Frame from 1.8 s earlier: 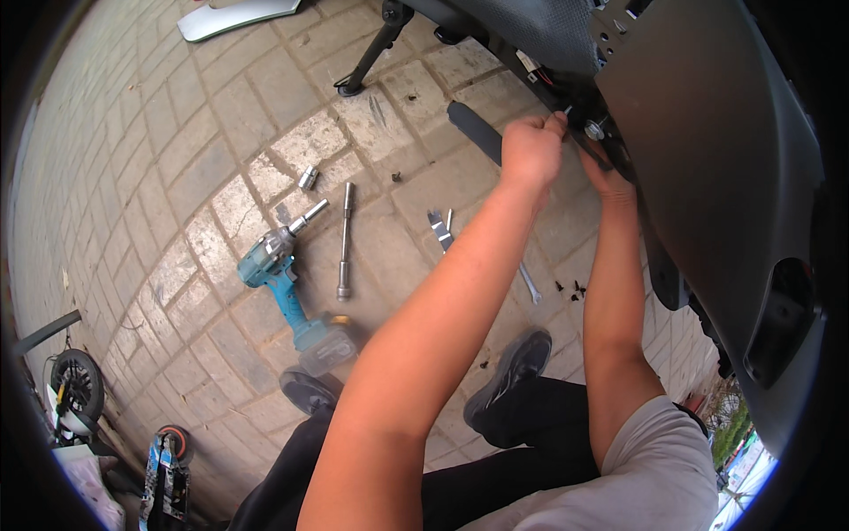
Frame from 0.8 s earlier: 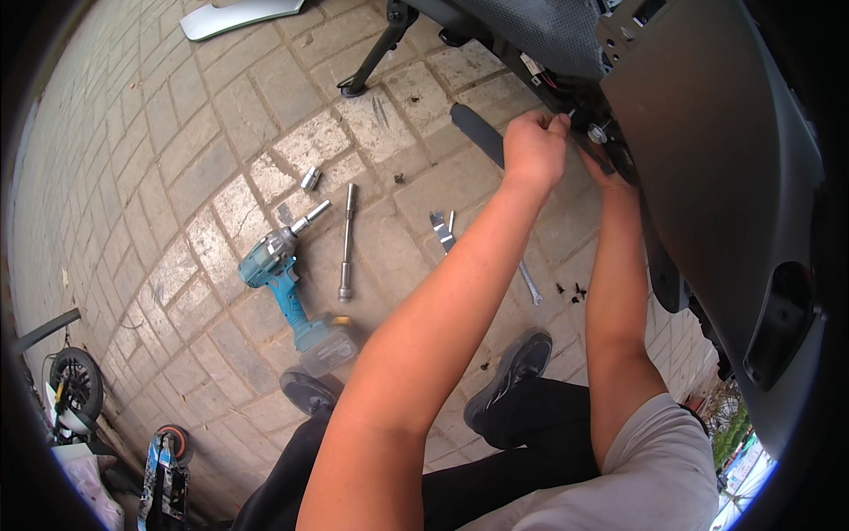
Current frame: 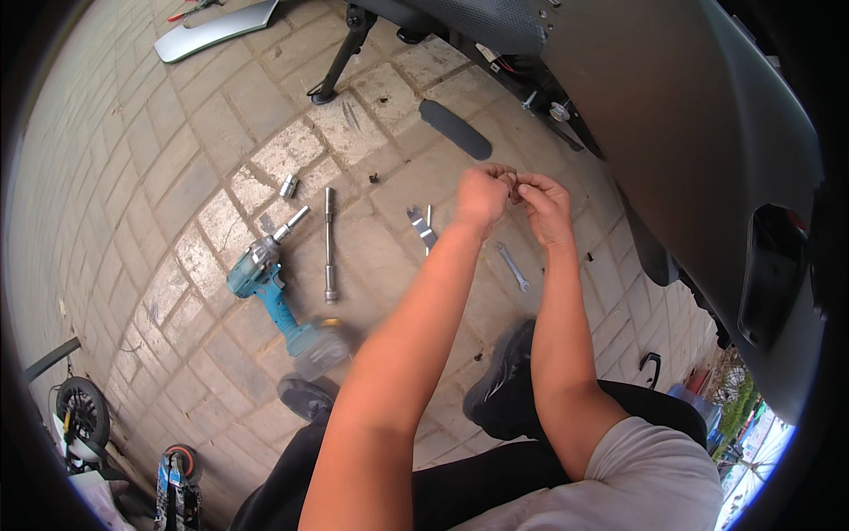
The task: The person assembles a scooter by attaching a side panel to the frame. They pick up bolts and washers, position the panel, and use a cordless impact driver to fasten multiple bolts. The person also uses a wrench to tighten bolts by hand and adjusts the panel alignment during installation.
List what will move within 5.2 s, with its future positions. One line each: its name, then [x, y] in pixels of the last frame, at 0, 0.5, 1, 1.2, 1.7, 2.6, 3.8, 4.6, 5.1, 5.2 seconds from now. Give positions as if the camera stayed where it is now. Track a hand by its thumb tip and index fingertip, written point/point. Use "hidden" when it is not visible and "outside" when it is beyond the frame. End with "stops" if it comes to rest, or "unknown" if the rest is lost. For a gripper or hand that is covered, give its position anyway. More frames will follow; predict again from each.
small silver nut: [513, 182] [518, 168] [518, 166] [514, 158] hidden hidden hidden [528, 102] stops
left hand: [516, 175]/[519, 177] [516, 169]/[520, 170] [516, 165]/[517, 165] [515, 154]/[513, 155] [521, 125]/[522, 132] [517, 120]/[520, 127] [521, 110]/[527, 124] [527, 104]/[530, 119] [528, 102]/[528, 113] [527, 99]/[528, 110]
right hand: [524, 184]/[517, 175] [525, 170]/[517, 161] [529, 165]/[524, 156] [567, 149]/[566, 141] [584, 138]/[591, 129] [585, 122]/[589, 108] [584, 112]/[577, 98] [566, 134]/[571, 109] [566, 125]/[573, 107] [569, 124]/[573, 107]

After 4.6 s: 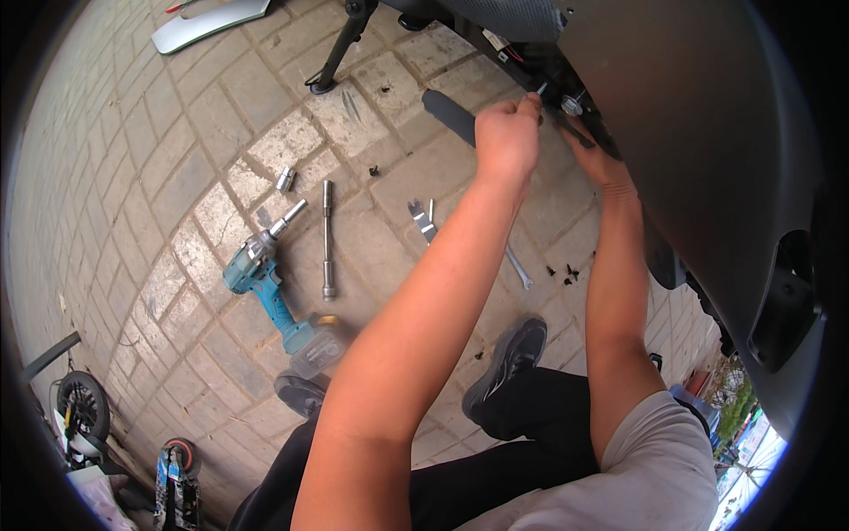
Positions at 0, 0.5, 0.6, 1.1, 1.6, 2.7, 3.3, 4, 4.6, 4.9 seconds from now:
right hand: [575, 129]/[581, 104] [576, 120]/[583, 101] [579, 119]/[583, 101] [587, 115]/[592, 102] [587, 111]/[587, 96] [601, 110]/[595, 97] [603, 109]/[596, 96] [606, 102]/[598, 90] [605, 90]/[595, 78] [609, 89]/[598, 78]

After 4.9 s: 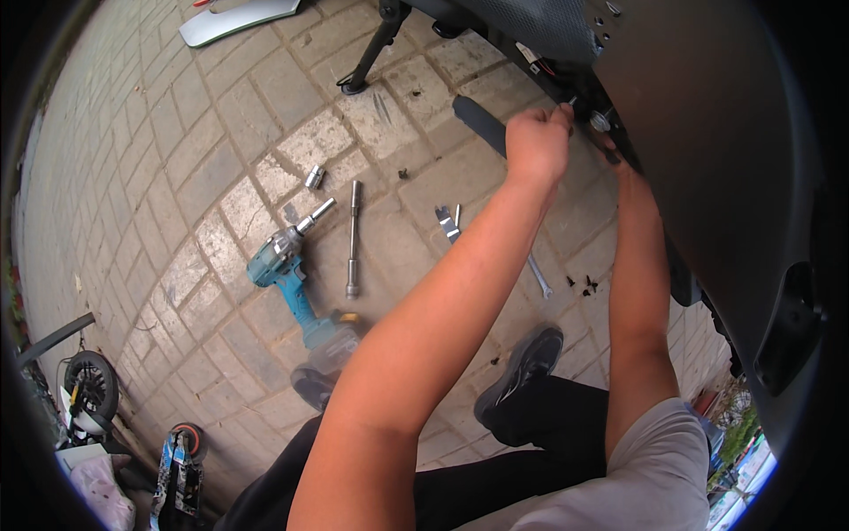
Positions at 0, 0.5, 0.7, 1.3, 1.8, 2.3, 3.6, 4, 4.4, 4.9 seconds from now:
small silver nut: [569, 105] [569, 106] [569, 106] [568, 106] [568, 106] [569, 105] [567, 106] [567, 105] [524, 170] [514, 183]
left hand: [569, 105]/[569, 129] [568, 105]/[569, 125] [567, 106]/[569, 126] [561, 103]/[563, 127] [566, 106]/[562, 122] [566, 106]/[560, 123] [568, 112]/[558, 122] [570, 118]/[558, 116] [526, 148]/[530, 136] [501, 168]/[516, 148]

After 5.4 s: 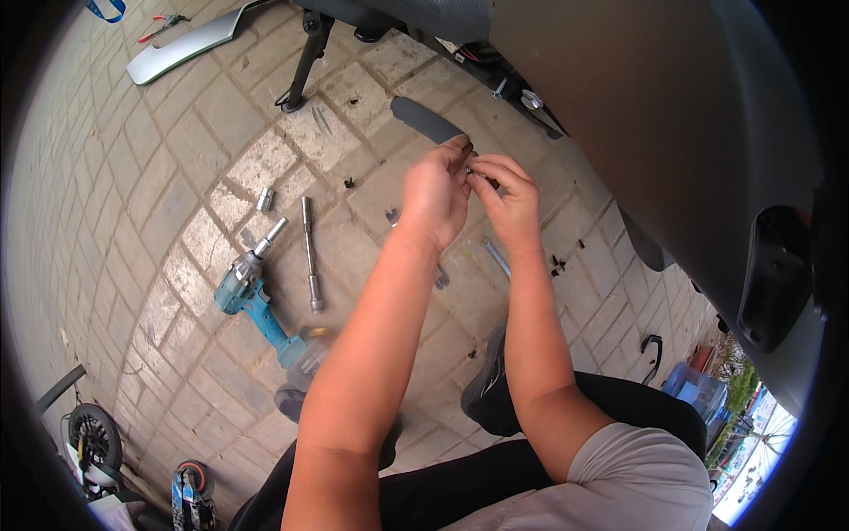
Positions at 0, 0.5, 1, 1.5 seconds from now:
left hand: [455, 146]/[468, 137] [480, 139]/[487, 139] [480, 130]/[480, 126] [475, 120]/[480, 119]
right hand: [473, 177]/[473, 162] [489, 165]/[483, 152] [576, 130]/[580, 118] [577, 99]/[569, 85]

